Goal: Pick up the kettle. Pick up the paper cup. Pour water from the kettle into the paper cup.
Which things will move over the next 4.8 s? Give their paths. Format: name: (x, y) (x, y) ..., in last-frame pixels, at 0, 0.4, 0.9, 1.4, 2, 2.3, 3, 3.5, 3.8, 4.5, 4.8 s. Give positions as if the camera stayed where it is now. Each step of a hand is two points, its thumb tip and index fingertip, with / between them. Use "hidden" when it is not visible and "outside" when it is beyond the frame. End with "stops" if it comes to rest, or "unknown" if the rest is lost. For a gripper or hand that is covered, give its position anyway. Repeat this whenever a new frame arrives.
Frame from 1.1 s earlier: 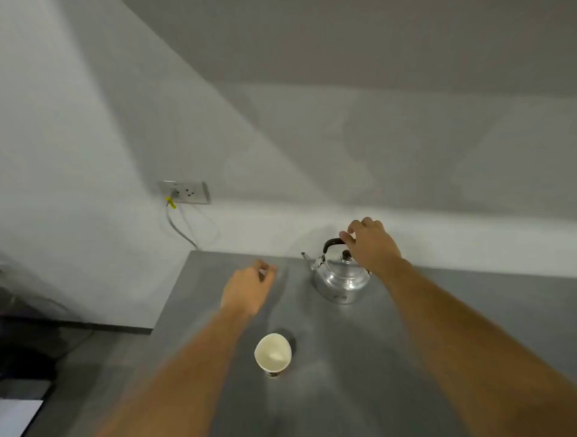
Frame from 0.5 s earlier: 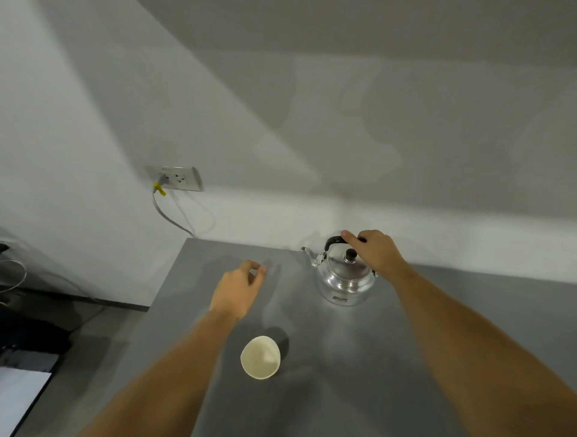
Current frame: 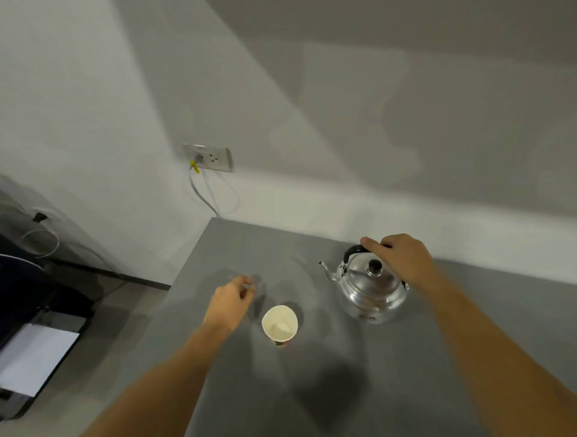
silver metal kettle: (371, 287) (360, 327) (350, 347) (345, 348) stops
left hand: (251, 288)/(250, 286) (257, 340)/(259, 320) (289, 351)/(276, 315) (293, 344)/(280, 316) stops
right hand: (363, 237)/(392, 262) (348, 272)/(382, 300) (315, 291)/(355, 313) (298, 291)/(333, 308) (291, 288)/(322, 302) (289, 289)/(320, 299) (285, 290)/(312, 295) stops

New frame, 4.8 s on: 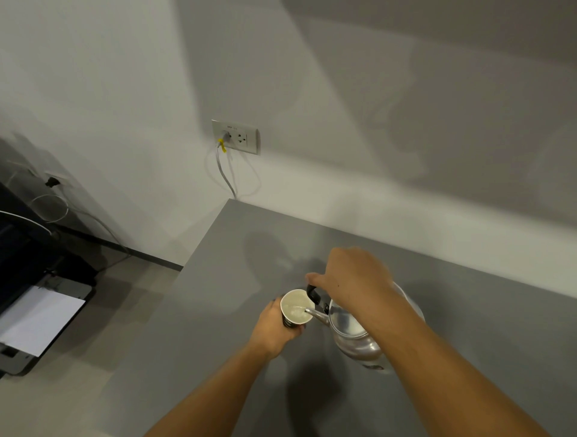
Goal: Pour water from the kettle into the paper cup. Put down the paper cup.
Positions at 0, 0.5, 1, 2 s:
silver metal kettle: (367, 332) (380, 333) (383, 351) (391, 273)
left hand: (306, 325)/(298, 301) (311, 326)/(301, 301) (307, 328)/(293, 303) (282, 258)/(280, 261)
right hand: (313, 273)/(336, 282) (335, 277)/(377, 294) (369, 300)/(392, 327) (408, 224)/(422, 260)

